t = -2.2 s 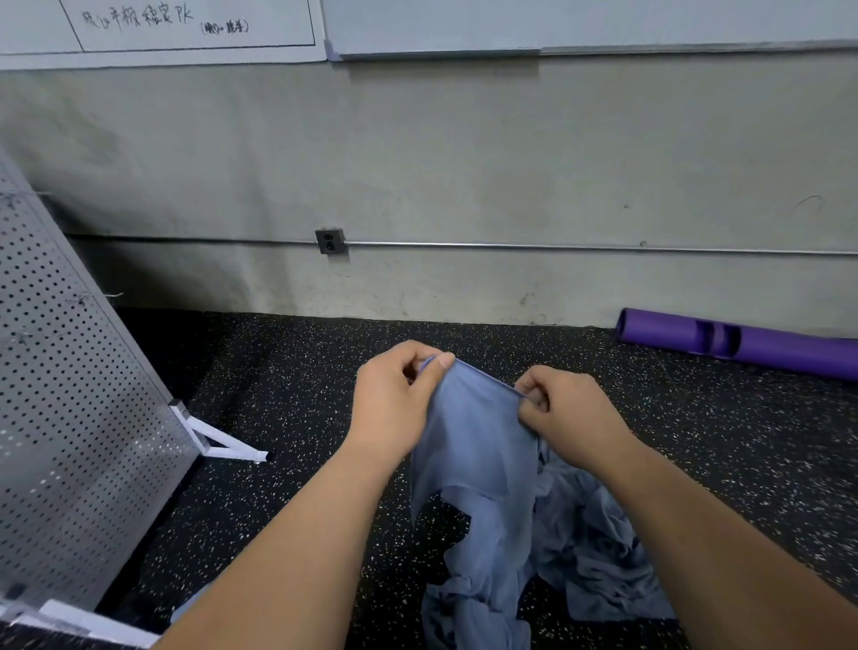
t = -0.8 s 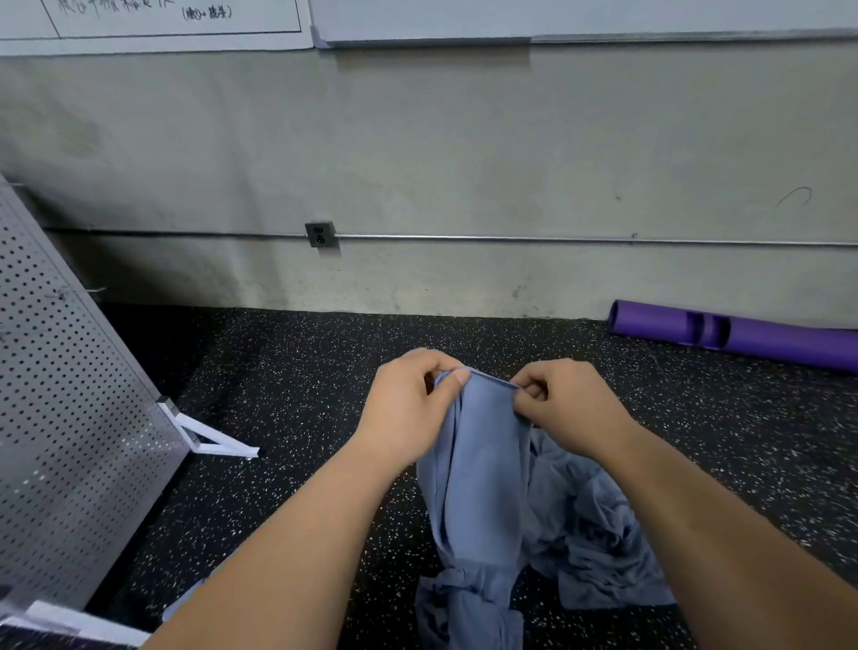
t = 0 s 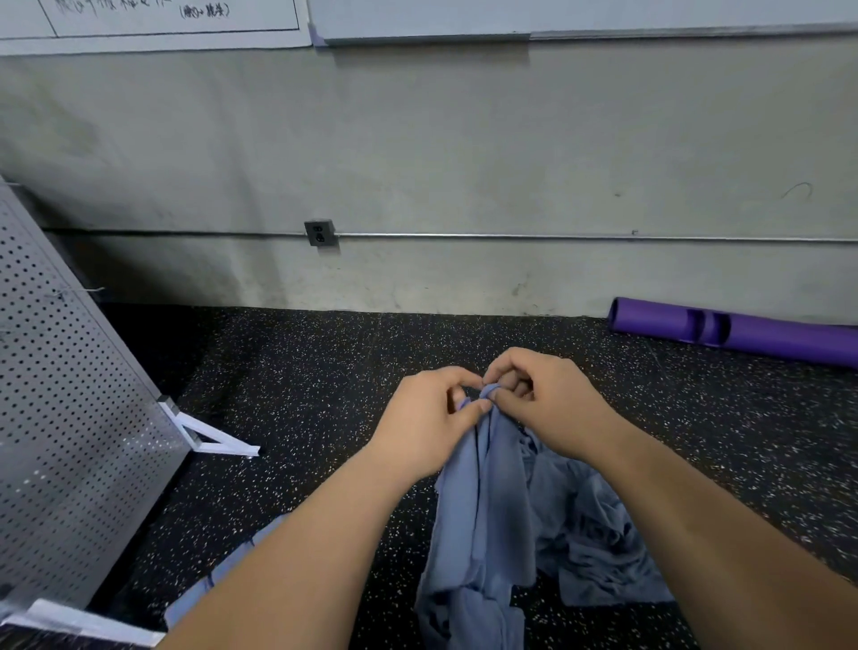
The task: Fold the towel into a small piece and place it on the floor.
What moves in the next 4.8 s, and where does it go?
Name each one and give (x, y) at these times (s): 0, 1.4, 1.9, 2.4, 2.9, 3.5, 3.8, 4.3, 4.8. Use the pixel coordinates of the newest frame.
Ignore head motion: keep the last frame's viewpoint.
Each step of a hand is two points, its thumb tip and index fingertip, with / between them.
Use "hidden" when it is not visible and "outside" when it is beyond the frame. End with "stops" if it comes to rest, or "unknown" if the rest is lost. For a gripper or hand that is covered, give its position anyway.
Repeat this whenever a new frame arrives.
blue towel: (477, 496) (481, 478) (462, 457) (486, 485) (496, 440) (485, 482) (463, 461) (486, 487) (475, 480)
left hand: (487, 403)/(489, 392) (477, 397)/(472, 405) (454, 393)/(452, 379) (460, 397)/(460, 407) (439, 393)/(442, 390) (466, 387)/(467, 368) (478, 387)/(480, 369) (478, 392)/(481, 375) (485, 402)/(488, 397)
right hand: (498, 396)/(489, 389) (500, 400)/(495, 402) (512, 388)/(508, 395) (513, 399)/(508, 407) (538, 374)/(535, 372) (498, 394)/(491, 390) (493, 398)/(499, 388) (497, 398)/(502, 393) (494, 410)/(497, 405)

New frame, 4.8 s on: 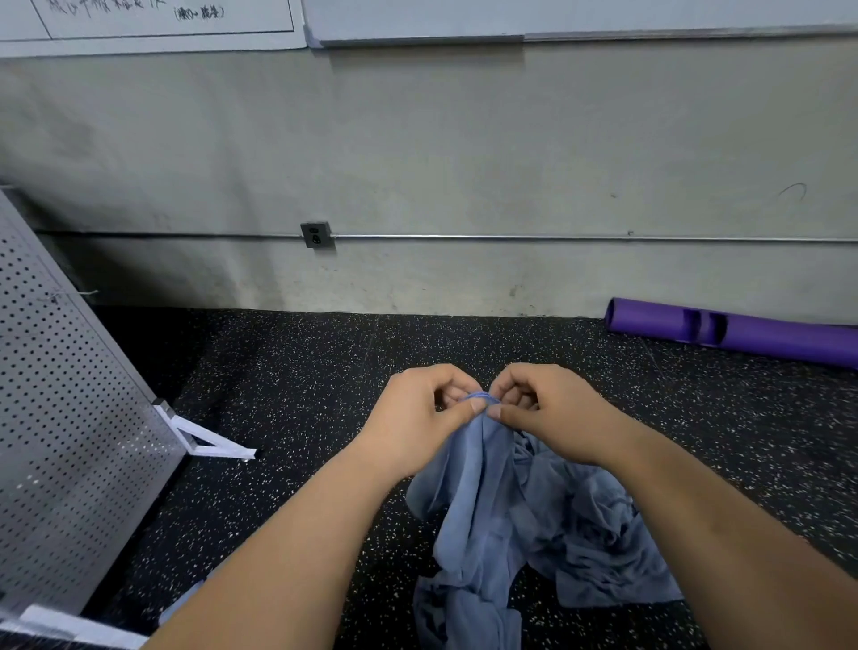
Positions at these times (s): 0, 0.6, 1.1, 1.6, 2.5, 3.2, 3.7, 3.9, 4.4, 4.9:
blue towel: (469, 482) (453, 453) (463, 427) (479, 440) (515, 438) (506, 419) (506, 426) (504, 402) (513, 432) (510, 418)
left hand: (480, 405)/(483, 399) (367, 341)/(372, 340) (334, 357)/(337, 354) (339, 360)/(345, 361) (375, 357)/(376, 358) (365, 353)/(365, 354) (362, 353)/(362, 351) (364, 352)/(362, 355) (370, 357)/(370, 360) (364, 353)/(363, 356)
right hand: (489, 412)/(492, 407) (520, 440)/(522, 432) (588, 397)/(594, 388) (618, 371)/(611, 361) (653, 345)/(658, 343) (650, 358)/(656, 332) (641, 352)/(649, 346) (645, 353)/(651, 346) (652, 358)/(658, 351) (652, 351)/(654, 346)

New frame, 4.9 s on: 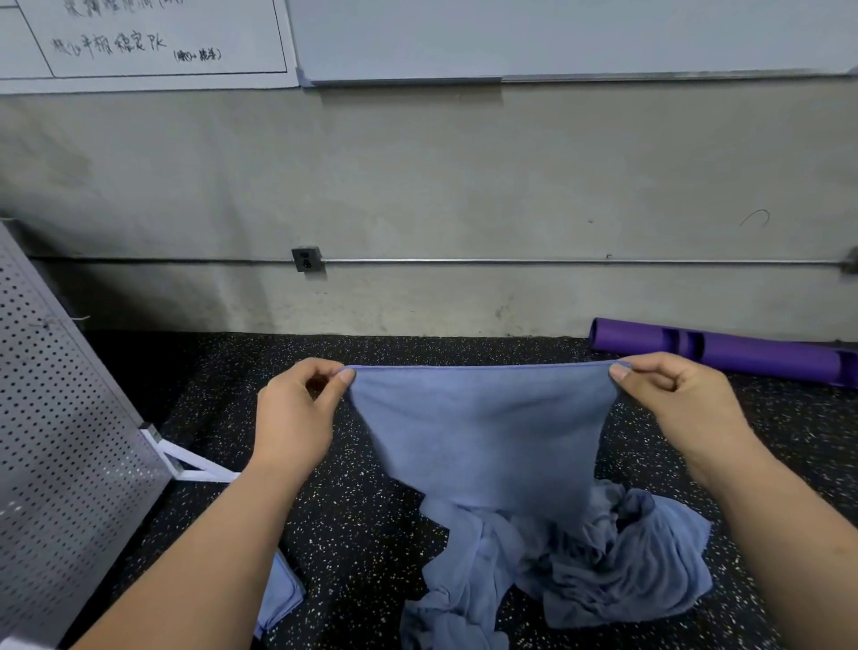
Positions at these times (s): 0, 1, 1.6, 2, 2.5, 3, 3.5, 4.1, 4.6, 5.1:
blue towel: (485, 434) (480, 467) (469, 499) (469, 486) (503, 453) (498, 460) (505, 454) (486, 470) stops
left hand: (346, 374)/(346, 376) (450, 408)/(457, 416) (451, 404)/(465, 422) (449, 396)/(473, 406) (443, 425)/(448, 427) (438, 408)/(432, 411) (431, 409)/(424, 412) (433, 411)/(424, 413) (430, 409)/(422, 414) (427, 421)/(423, 422)
right hand: (615, 368)/(617, 363) (499, 400)/(496, 398) (477, 412)/(471, 407) (478, 408)/(478, 400) (527, 380)/(523, 372) (553, 394)/(546, 387) (538, 412)/(541, 406) (547, 400)/(546, 399) (545, 405)/(545, 403) (545, 420)/(543, 408)

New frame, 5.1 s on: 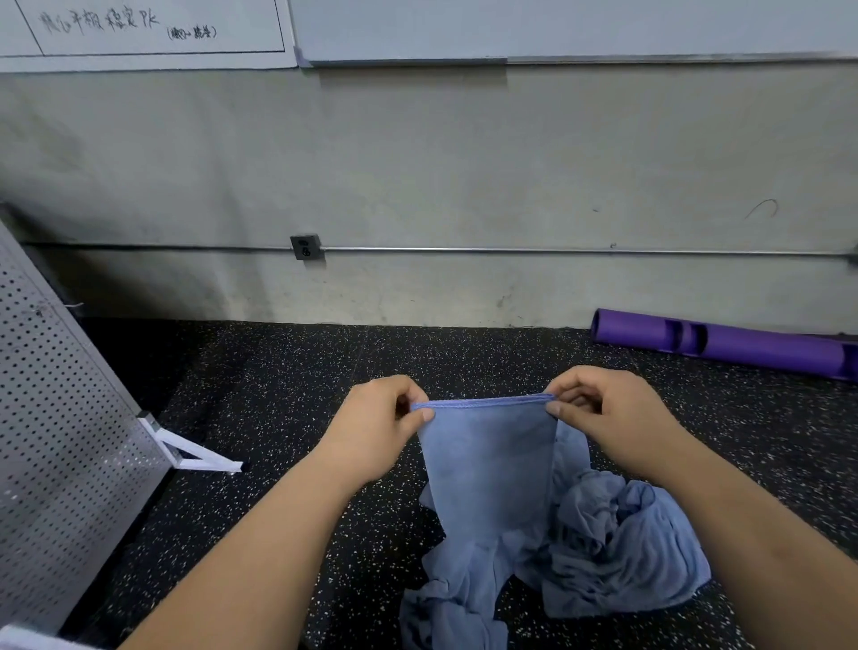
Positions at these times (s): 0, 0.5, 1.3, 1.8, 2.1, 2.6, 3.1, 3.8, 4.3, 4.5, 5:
blue towel: (488, 466) (479, 448) (457, 503) (472, 461) (448, 421) (461, 416) (459, 410) (472, 490) (457, 486) (464, 484) (477, 444)
left hand: (428, 413)/(425, 414) (413, 381)/(415, 380) (475, 430)/(474, 421) (427, 372)/(430, 366) (359, 347)/(360, 352) (343, 363)/(350, 363) (340, 364)/(356, 363) (471, 416)/(480, 424) (465, 414)/(466, 421) (476, 419)/(475, 422) (435, 382)/(433, 378)
right hand: (550, 413)/(548, 401) (546, 390)/(541, 379) (487, 457)/(480, 432) (502, 466)/(515, 456) (533, 440)/(532, 429) (552, 380)/(560, 381) (548, 388)/(553, 387) (493, 421)/(499, 416) (495, 431)/(510, 422) (495, 425)/(512, 415) (541, 394)/(539, 385)

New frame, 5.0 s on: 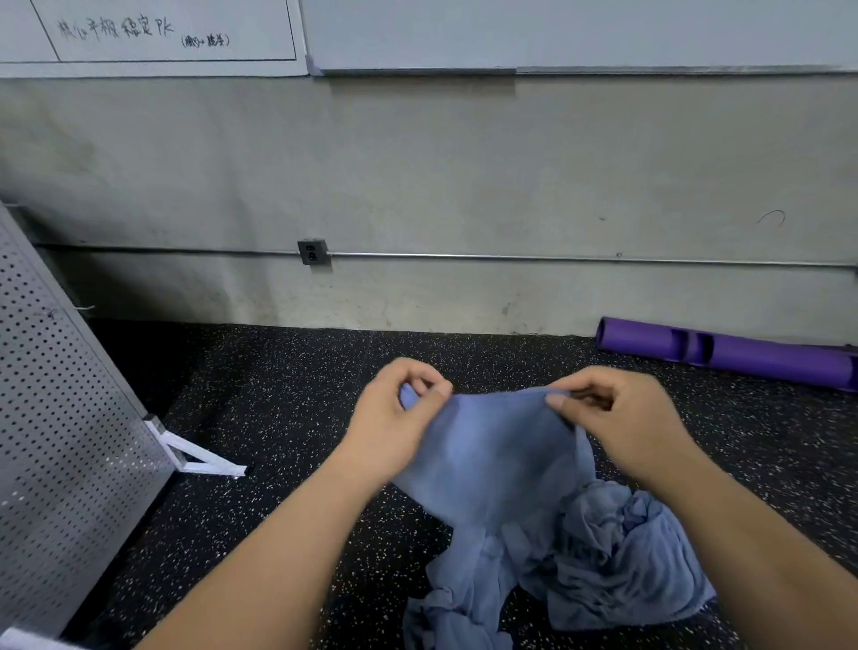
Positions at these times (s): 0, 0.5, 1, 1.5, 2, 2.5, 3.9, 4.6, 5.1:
blue towel: (488, 453) (497, 426) (482, 420) (491, 396) (495, 429) (488, 412) (490, 423) (492, 412) (486, 423)
left hand: (446, 391)/(444, 386) (386, 384)/(406, 364) (381, 375)/(377, 369) (377, 367)/(377, 359) (370, 356)/(374, 368) (363, 355)/(364, 389) (403, 418)/(402, 390) (394, 370)/(373, 410) (389, 374)/(374, 414)
right hand: (552, 403)/(550, 395) (609, 382)/(610, 374) (592, 412)/(599, 407) (602, 380)/(608, 384) (582, 374)/(570, 383) (585, 373)/(577, 376) (577, 417)/(576, 389) (591, 376)/(583, 405) (581, 381)/(575, 416)

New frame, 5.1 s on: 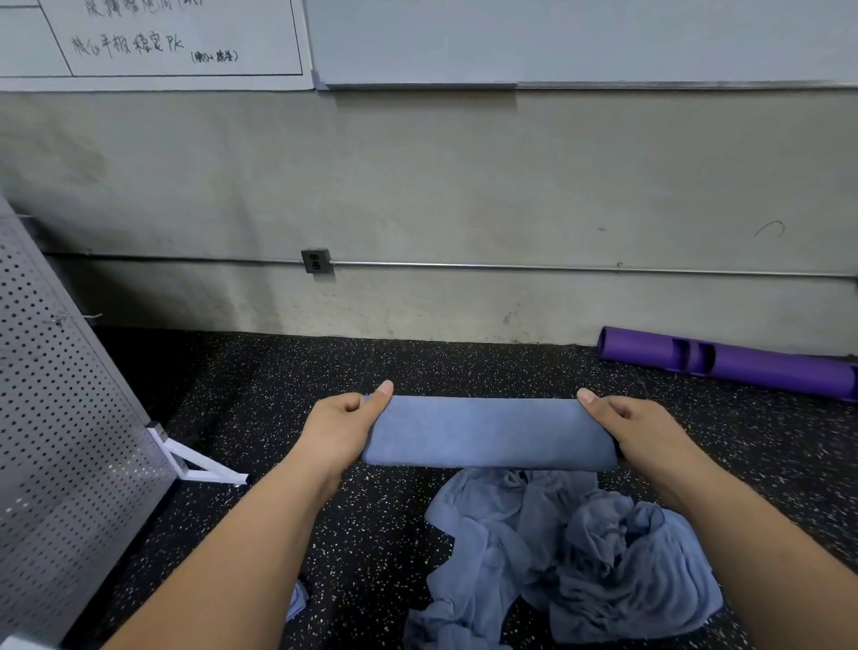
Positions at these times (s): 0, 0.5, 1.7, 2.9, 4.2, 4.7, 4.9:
blue towel: (488, 432) (491, 439) (480, 422) (486, 440) (489, 433) (437, 475) (394, 502)
left hand: (392, 382)/(377, 423) (399, 400)/(387, 431) (400, 417)/(400, 389) (452, 433)/(444, 379) (459, 386)/(457, 393) (423, 425)/(404, 464) (394, 464)/(369, 496)
right hand: (582, 391)/(576, 425) (584, 389)/(578, 426) (561, 426)/(554, 400) (521, 426)/(511, 385) (520, 394)/(513, 400) (460, 418)/(457, 430) (407, 438)/(413, 465)

